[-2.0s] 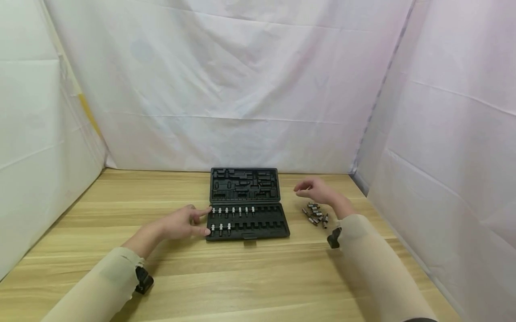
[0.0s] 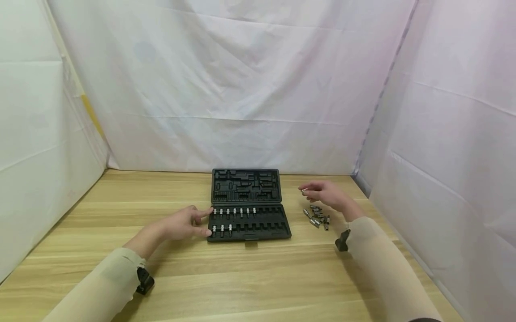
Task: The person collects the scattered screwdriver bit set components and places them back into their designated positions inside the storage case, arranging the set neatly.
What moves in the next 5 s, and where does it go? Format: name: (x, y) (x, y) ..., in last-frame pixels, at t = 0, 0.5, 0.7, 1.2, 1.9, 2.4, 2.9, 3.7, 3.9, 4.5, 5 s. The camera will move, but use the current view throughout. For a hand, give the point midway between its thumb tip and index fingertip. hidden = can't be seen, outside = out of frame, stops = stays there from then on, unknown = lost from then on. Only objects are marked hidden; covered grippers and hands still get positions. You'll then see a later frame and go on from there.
silver screwdriver bit socket: (303, 191) (288, 192) (285, 193) (275, 195) (266, 202) (261, 209) stops
right hand: (304, 192) (290, 193) (284, 195) (275, 197) (266, 202) (260, 210) (260, 212) (263, 211) (271, 206) (308, 209) (309, 213)

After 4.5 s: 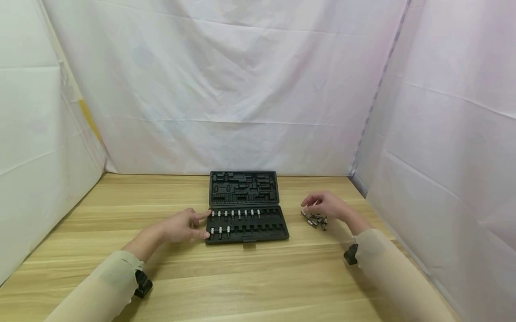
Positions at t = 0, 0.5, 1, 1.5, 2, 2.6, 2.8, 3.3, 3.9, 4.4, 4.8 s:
silver screwdriver bit socket: (304, 214) (304, 214) (301, 212) (296, 207) (292, 202) (286, 197) (284, 198) (275, 201) (265, 210) stops
right hand: (305, 209) (306, 214) (302, 214) (297, 208) (291, 200) (285, 197) (284, 198) (275, 201) (264, 210) stops

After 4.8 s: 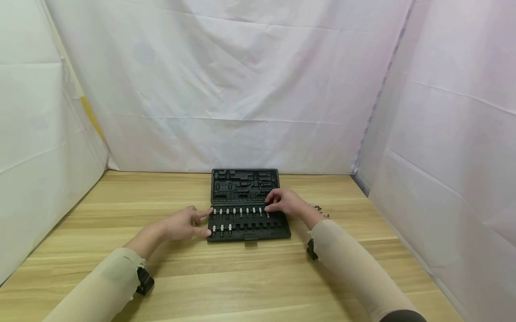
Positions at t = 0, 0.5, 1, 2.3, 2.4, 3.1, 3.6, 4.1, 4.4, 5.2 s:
silver screwdriver bit socket: hidden hidden (312, 205) (312, 205) (312, 205) (312, 204) (305, 189) (288, 194) (286, 194) (277, 202)
right hand: (266, 207) (267, 204) (267, 204) (310, 199) (311, 200) (312, 203) (304, 190) (290, 195) (286, 195) (276, 202)

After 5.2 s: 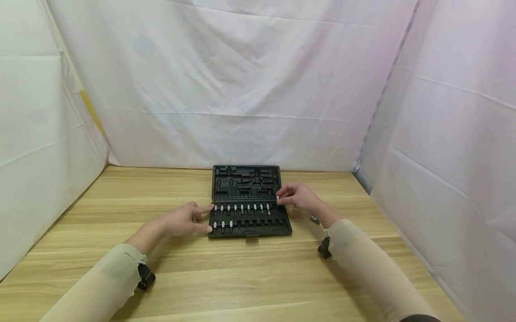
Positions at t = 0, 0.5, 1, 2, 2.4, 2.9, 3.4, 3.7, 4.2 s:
silver screwdriver bit socket: (327, 223) (327, 223) (327, 223) (327, 223) (327, 223) (327, 223) (325, 223) (323, 222) (316, 208)
right hand: (278, 199) (275, 204) (275, 206) (282, 203) (308, 205) (328, 220) (328, 227) (326, 226) (319, 209)

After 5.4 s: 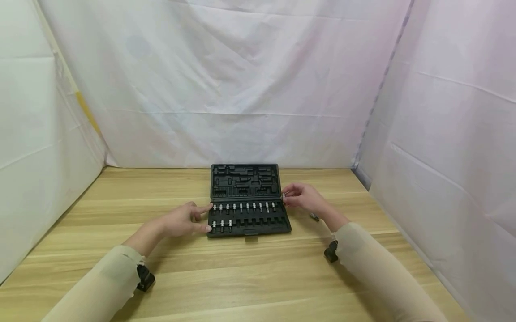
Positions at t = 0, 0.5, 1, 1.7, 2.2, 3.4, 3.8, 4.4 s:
right hand: (284, 197) (279, 204) (279, 204) (279, 202) (279, 202) (279, 202) (300, 193) (331, 213)

